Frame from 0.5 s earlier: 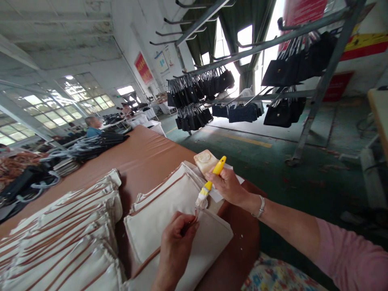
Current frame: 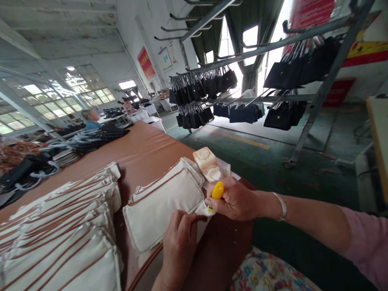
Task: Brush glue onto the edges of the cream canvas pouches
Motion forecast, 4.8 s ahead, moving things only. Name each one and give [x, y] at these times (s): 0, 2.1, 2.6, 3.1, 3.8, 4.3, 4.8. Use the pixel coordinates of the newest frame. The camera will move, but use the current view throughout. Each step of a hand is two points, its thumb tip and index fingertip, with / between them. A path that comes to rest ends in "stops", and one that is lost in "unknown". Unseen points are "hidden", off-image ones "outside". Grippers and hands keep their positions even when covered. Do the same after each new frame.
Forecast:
yellow-handled glue brush: [215, 195] hidden hidden [229, 199] [225, 178] [233, 165] [213, 171]
cream canvas pouch with brown trim: [179, 238] outside outside [105, 217] stops
cream canvas pouch with brown trim: [162, 207] [162, 207] [162, 207] [162, 207] [171, 209] [168, 210] [182, 224]
left hand: [195, 221]/[199, 219] outside outside/[62, 287] [73, 238]/[80, 226] [169, 185]/[169, 188] [176, 189]/[178, 187] [189, 203]/[189, 201]

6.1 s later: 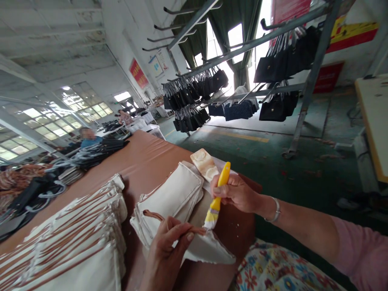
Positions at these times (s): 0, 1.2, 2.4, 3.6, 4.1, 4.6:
yellow-handled glue brush: [218, 195] [216, 184] [215, 181] hidden hidden [226, 190]
cream canvas pouch with brown trim: [191, 242] [169, 248] [178, 264] outside outside [101, 255]
left hand: [192, 234]/[198, 228] [172, 203]/[172, 213] [197, 239]/[199, 239] [141, 269]/[132, 281] [75, 277]/[72, 261] [87, 246]/[90, 239]
right hand: [216, 187]/[217, 192] [216, 175]/[217, 178] [212, 175]/[214, 183] unknown

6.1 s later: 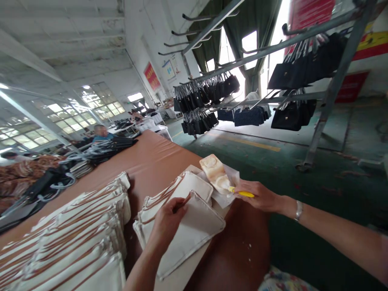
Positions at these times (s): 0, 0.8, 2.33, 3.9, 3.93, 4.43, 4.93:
yellow-handled glue brush: [239, 192] [239, 196] [291, 181] [233, 193] [232, 196] [231, 218] [244, 217]
cream canvas pouch with brown trim: [182, 234] [200, 248] [174, 277] [198, 289] [198, 290] outside outside
left hand: [188, 205]/[188, 203] [200, 216]/[201, 214] [146, 239]/[152, 273] [213, 254]/[215, 251] [214, 257]/[216, 253] [216, 260]/[217, 257] [172, 286]/outside
right hand: [238, 195]/[233, 193] [229, 199]/[226, 201] [293, 170]/[289, 176] [228, 189]/[233, 200] [228, 190]/[234, 201] [225, 216]/[234, 223] [240, 212]/[244, 217]

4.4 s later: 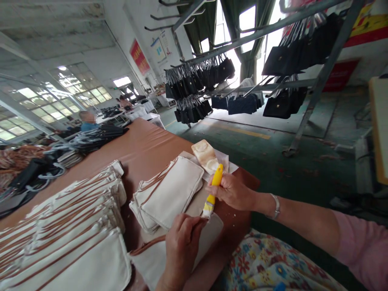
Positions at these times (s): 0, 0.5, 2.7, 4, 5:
yellow-handled glue brush: [213, 190] [226, 189] [223, 157] [226, 158] [225, 177]
cream canvas pouch with brown trim: [181, 251] [174, 259] [84, 270] stops
cream canvas pouch with brown trim: [173, 191] [173, 191] hidden [190, 206] [196, 216]
left hand: [201, 225]/[202, 223] [164, 246]/[164, 253] unknown
right hand: [209, 188]/[217, 194] [222, 185]/[226, 190] [223, 158]/[222, 161] [222, 154]/[222, 161] [224, 165]/[228, 175]

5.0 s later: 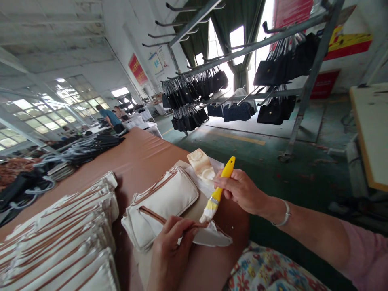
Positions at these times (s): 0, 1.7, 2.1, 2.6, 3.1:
yellow-handled glue brush: [219, 190] [236, 184] [205, 181] [200, 191] [221, 188]
cream canvas pouch with brown trim: [191, 232] [161, 257] [165, 246] [171, 256] [168, 272]
left hand: [195, 230]/[199, 227] [171, 208]/[172, 219] [179, 211]/[182, 213] [187, 223]/[190, 228] [189, 256]/[194, 245]
right hand: [217, 178]/[222, 188] [231, 180]/[235, 186] [203, 177]/[206, 183] [197, 186]/[199, 192] [217, 182]/[218, 188]

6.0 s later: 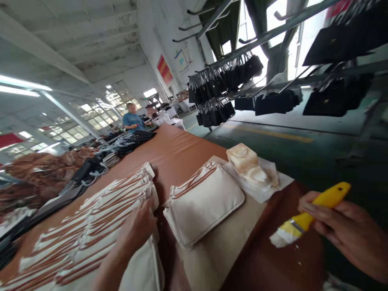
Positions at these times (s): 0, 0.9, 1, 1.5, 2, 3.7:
yellow-handled glue brush: [310, 215] [311, 169] [301, 170] [312, 183] [328, 212] [293, 175]
cream canvas pouch with brown trim: [206, 204] [226, 208] [226, 214] [244, 232] [235, 260] hidden
left hand: [154, 220]/[156, 204] [238, 188]/[235, 188] [247, 197]/[246, 198] [266, 219]/[258, 214] [279, 251]/[273, 256] unknown
right hand: [304, 205]/[300, 207] [314, 159]/[310, 167] [300, 160]/[297, 170] [306, 173]/[304, 184] [322, 204]/[322, 213] [291, 179]/[285, 178]

